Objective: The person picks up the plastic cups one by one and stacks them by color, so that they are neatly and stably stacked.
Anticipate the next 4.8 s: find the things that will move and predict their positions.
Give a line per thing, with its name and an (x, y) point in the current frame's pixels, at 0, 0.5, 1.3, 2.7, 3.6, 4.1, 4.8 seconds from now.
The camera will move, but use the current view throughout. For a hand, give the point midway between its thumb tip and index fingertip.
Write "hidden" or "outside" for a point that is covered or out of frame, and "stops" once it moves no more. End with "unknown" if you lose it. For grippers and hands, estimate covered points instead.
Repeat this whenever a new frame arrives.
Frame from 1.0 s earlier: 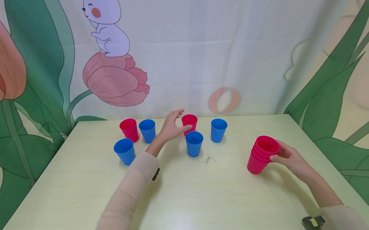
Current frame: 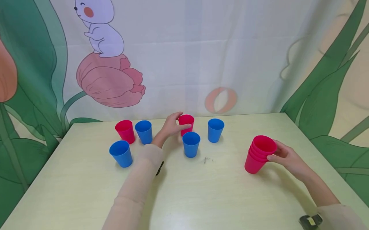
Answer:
red plastic cup: (186, 124) (186, 124) (189, 121) (192, 115) (198, 117) (202, 118) (215, 120)
left hand: (186, 119) (187, 119) (189, 117) (191, 112) unknown

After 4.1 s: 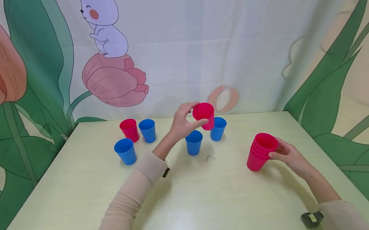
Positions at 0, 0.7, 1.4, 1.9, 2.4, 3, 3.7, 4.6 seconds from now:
red plastic cup: (204, 116) (217, 117) (233, 118) (247, 120) (257, 119) (261, 126) (265, 133) (266, 140)
left hand: (202, 111) (212, 112) (227, 113) (239, 115) (250, 115) (254, 119) (258, 126) (259, 133)

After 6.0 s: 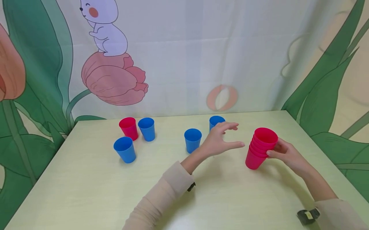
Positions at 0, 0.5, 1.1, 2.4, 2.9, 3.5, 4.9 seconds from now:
left hand: (237, 132) (226, 135) (207, 138) (169, 130) (152, 125) (138, 123) (132, 121)

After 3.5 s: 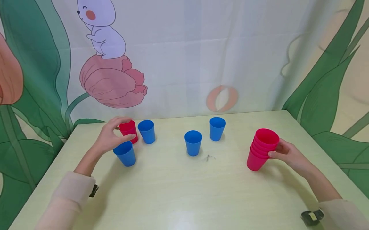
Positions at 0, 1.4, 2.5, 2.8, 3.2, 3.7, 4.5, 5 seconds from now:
red plastic cup: (129, 130) (129, 130) (129, 130) (128, 128) (127, 125) (128, 122) (128, 119) (132, 120)
left hand: (137, 126) (131, 124) (132, 125) (132, 123) (131, 120) (131, 117) (132, 114) (136, 115)

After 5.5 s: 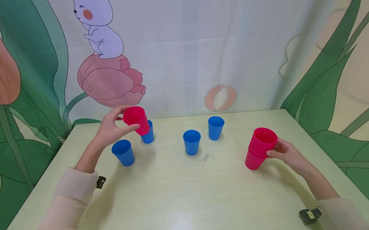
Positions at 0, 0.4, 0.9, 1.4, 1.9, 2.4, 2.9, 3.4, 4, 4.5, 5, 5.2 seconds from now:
red plastic cup: (137, 120) (143, 123) (156, 128) (163, 129) (173, 128) (183, 129) (191, 129) (201, 128) (213, 128) (224, 127) (237, 123) (242, 122)
left hand: (140, 115) (145, 118) (157, 125) (164, 126) (173, 125) (183, 125) (190, 125) (198, 123) (209, 124) (220, 122) (231, 118) (236, 117)

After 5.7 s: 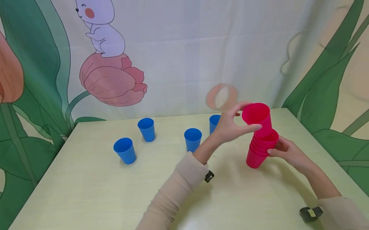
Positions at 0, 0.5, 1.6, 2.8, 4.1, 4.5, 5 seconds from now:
red plastic cup: (258, 119) (263, 124) (267, 134) stops
left hand: (251, 115) (256, 120) (261, 129) (241, 129) (209, 142) (199, 146) (183, 152)

